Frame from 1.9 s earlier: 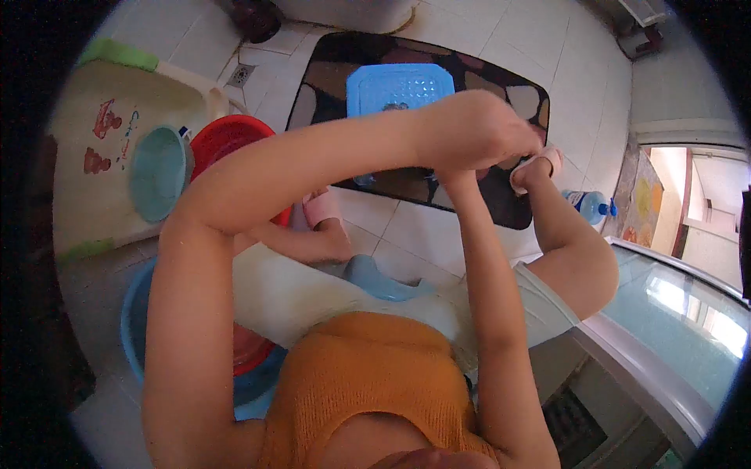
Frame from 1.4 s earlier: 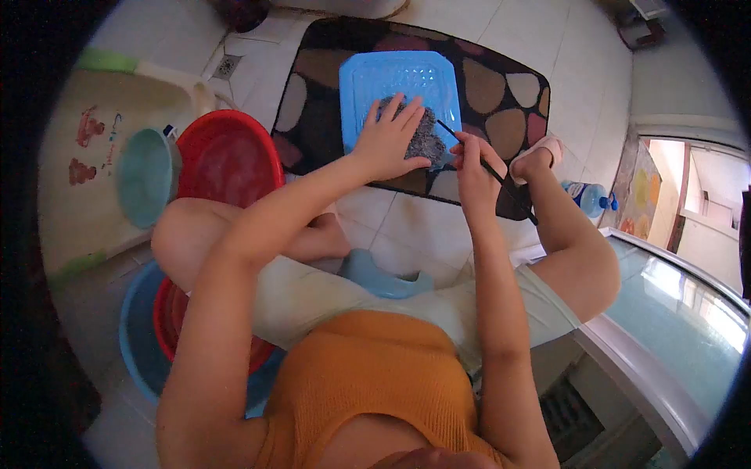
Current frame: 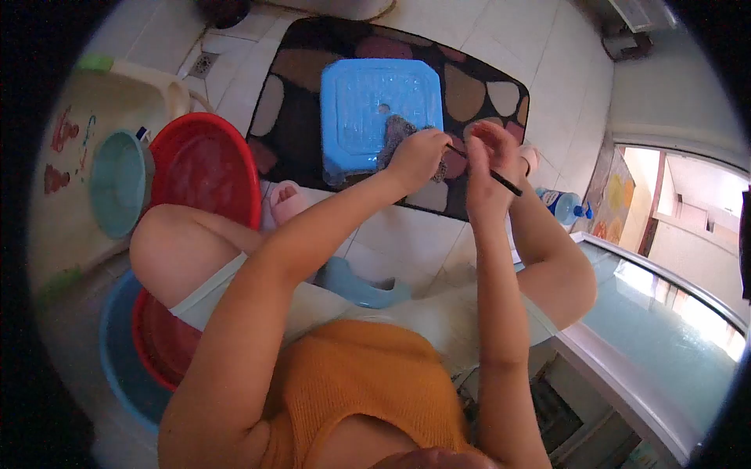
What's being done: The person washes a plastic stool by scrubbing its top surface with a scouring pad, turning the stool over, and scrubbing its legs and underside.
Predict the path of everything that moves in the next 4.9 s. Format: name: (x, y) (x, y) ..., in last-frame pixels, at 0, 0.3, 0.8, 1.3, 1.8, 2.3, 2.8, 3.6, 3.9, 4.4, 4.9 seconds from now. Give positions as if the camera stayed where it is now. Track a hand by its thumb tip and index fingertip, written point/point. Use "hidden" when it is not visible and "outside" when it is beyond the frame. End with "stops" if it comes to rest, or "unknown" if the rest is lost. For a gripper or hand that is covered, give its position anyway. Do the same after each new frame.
gray steel scouring pad: (404, 141) (401, 140) (388, 128) (380, 74) (356, 73) (303, 84) (309, 116) (323, 156) (318, 152) (430, 176) (387, 177)
thin black stick: (483, 169) (479, 158) (463, 168) (456, 89) (450, 58) (383, 41) (379, 92) (391, 150) (389, 145) (473, 139) (438, 143)
left hand: (443, 149)/(448, 145) (443, 148)/(449, 142) (443, 146)/(442, 142) (438, 86)/(434, 82) (422, 68)/(412, 67) (365, 62)/(353, 64) (359, 112)/(347, 116) (355, 158)/(350, 151) (363, 156)/(359, 156) (440, 147)/(434, 147) (389, 155)/(385, 153)
right hand: (482, 135)/(477, 136) (541, 147)/(502, 163) (496, 160)/(468, 178) (494, 75)/(473, 93) (498, 33)/(489, 51) outside/(404, 20) (401, 26)/(398, 64) (419, 89)/(412, 128) (405, 75)/(400, 110) (487, 83)/(480, 108) (478, 93)/(471, 126)

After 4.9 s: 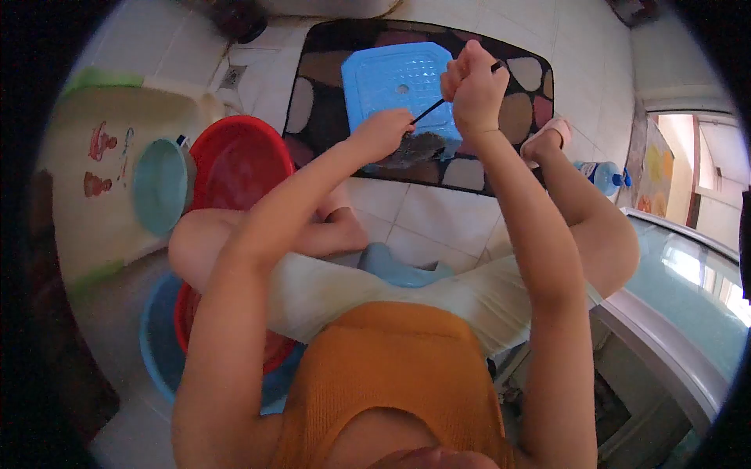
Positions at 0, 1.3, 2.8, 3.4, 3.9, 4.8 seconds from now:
blue plastic stool: (401, 98) (401, 98) (401, 98) (401, 98) (407, 103) (437, 116)
gray steel scouring pad: (413, 150) (447, 118) (429, 100) (367, 93) (384, 53) (475, 148)
thin black stick: (446, 98) (465, 56) (176, 171) (167, 175) stops
left hand: (411, 128)/(409, 127) (448, 93)/(445, 80) (183, 166)/(180, 170) (329, 90)/(314, 81) (360, 97)/(346, 98) (390, 91)/(356, 72)
right hand: (467, 41)/(468, 72) (458, 13)/(458, 34) (430, 107)/(428, 79) (361, 104)/(358, 77) (375, 52)/(384, 40) (482, 147)/(467, 150)

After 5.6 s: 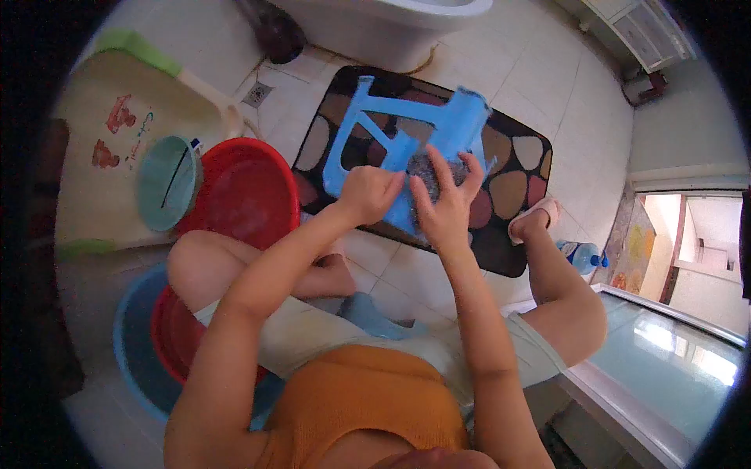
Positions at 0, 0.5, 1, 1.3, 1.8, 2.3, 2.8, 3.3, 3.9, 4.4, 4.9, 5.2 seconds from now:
blue plastic stool: (405, 150) (396, 169) (410, 172) (419, 172) (422, 173) (415, 171) (415, 172) (416, 171) (417, 170) (421, 168) (430, 172) (446, 185)
gray steel scouring pad: (434, 174) (458, 143) (470, 147) (468, 157) (461, 173) (434, 223) (458, 179) (469, 145) (456, 183) (459, 169) (444, 208) (441, 217)
left hand: (400, 174)/(388, 189) (422, 210)/(409, 220) (432, 209)/(418, 219) (433, 214)/(419, 221) (429, 212)/(420, 218) (418, 204)/(405, 213) (421, 207)/(407, 213) (421, 209)/(407, 216) (424, 206)/(410, 214) (422, 208)/(406, 216) (426, 206)/(409, 214) (432, 197)/(416, 209)
right hand: (424, 178)/(441, 150) (455, 145)/(473, 138) (469, 147)/(487, 141) (467, 155)/(491, 147) (458, 171)/(482, 161) (435, 218)/(460, 211) (451, 178)/(478, 171) (466, 146)/(487, 143) (453, 180)/(478, 172) (474, 146)/(486, 144) (465, 182)/(461, 183) (458, 191)/(458, 188)

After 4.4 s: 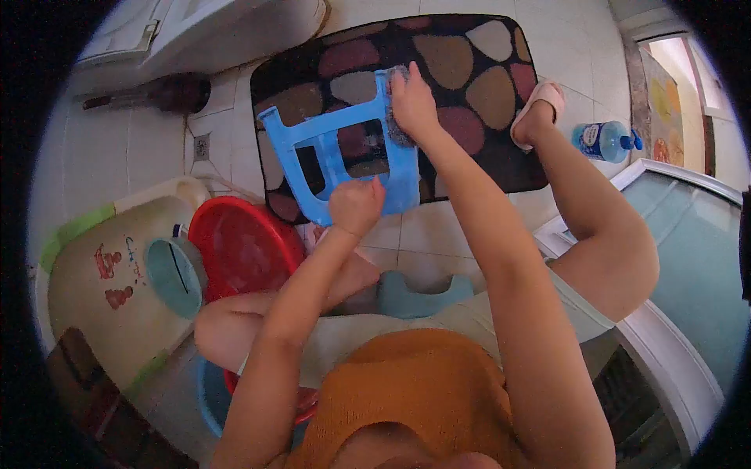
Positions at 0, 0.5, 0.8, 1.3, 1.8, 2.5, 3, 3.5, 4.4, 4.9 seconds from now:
blue plastic stool: (343, 150) (348, 150) (359, 157) (354, 173) (354, 179) (366, 183) (360, 189) (364, 186) (372, 180) (368, 185)
gray steel scouring pad: (398, 115) (406, 167) (399, 187) (383, 218) (351, 237) (357, 177) (365, 213) (365, 232) (379, 238) (400, 191)
left hand: (379, 182)/(369, 198) (383, 179)/(371, 194) (372, 176)/(369, 191) (309, 175)/(333, 192) (307, 180)/(336, 191) (325, 188)/(348, 200) (327, 193)/(353, 201) (328, 195)/(350, 204) (301, 192)/(329, 195) (300, 190)/(317, 198)
right hand: (397, 81)/(416, 68) (413, 126)/(412, 127) (398, 152)/(403, 141) (371, 203)/(388, 177) (345, 227)/(338, 211) (351, 145)/(359, 139) (357, 173)/(366, 174) (358, 203)/(363, 201) (360, 249)/(356, 243) (401, 177)/(397, 167)

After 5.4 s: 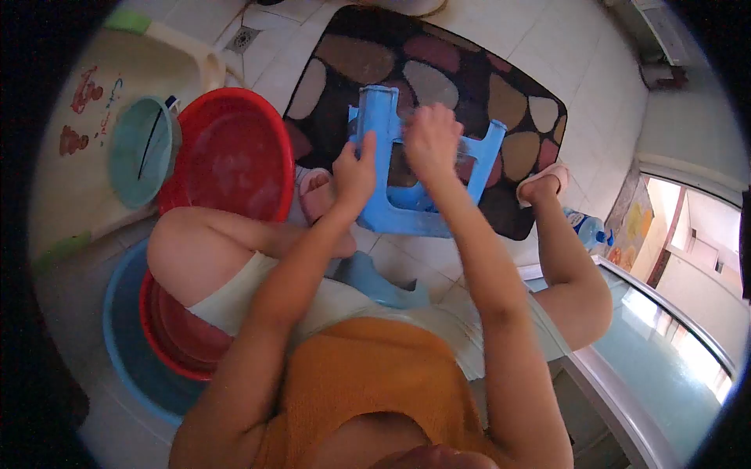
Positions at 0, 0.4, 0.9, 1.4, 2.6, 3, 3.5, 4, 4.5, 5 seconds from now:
blue plastic stool: (420, 166) (421, 168) (421, 173) (417, 169) (462, 171) (463, 170) (466, 168) (441, 134) (441, 136) (434, 137)
gray steel scouring pad: (413, 124) (414, 126) (460, 158) (454, 164) (449, 130) (470, 121) (476, 132) (457, 179) (461, 150) (473, 144)
left hand: (373, 133)/(365, 149) (374, 137)/(367, 153) (380, 137)/(371, 152) (368, 133)/(379, 137) (455, 149)/(428, 111) (469, 120)/(454, 95) (480, 138)/(465, 109) (458, 183)/(447, 148) (461, 146)/(456, 128) (467, 140)/(464, 130)
right hand: (415, 122)/(422, 120) (417, 126)/(421, 123) (468, 140)/(475, 137) (488, 136)/(493, 142) (408, 200)/(419, 186) (420, 187)/(426, 200) (431, 198)/(432, 204) (536, 132)/(514, 147) (527, 138)/(495, 148) (503, 131)/(501, 131)

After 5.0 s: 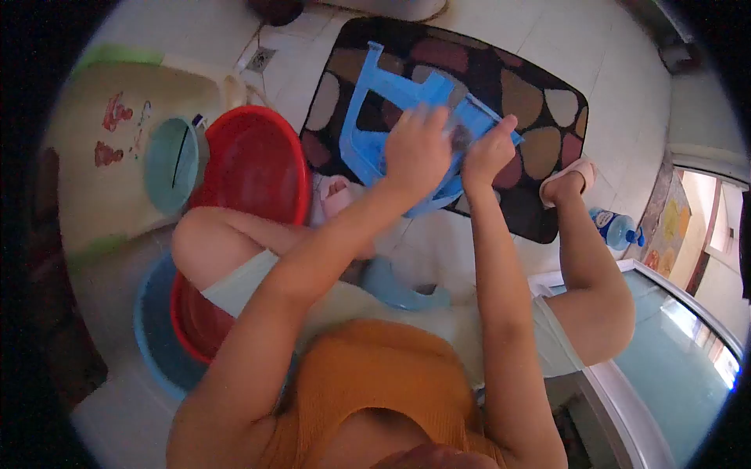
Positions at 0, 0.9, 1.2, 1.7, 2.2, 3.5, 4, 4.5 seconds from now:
blue plastic stool: (425, 135) (417, 132) (409, 137) (402, 118) (404, 125) (401, 143) (402, 140) (413, 129)
gray steel scouring pad: (453, 135) (410, 142) (418, 146) (419, 136) (450, 125) (438, 105) (459, 100) (379, 116)
left hand: (446, 131)/(440, 121) (409, 143)/(385, 119) (418, 147)/(400, 122) (414, 137)/(413, 116) (419, 160)/(414, 168) (362, 99)/(364, 102) (353, 98)/(352, 104) (350, 94)/(347, 101)
right hand: (495, 120)/(495, 121) (485, 83)/(491, 88) (422, 142)/(464, 107) (408, 146)/(437, 114) (440, 140)/(471, 124) (443, 103)/(438, 91) (457, 102)/(459, 87) (376, 133)/(382, 104)

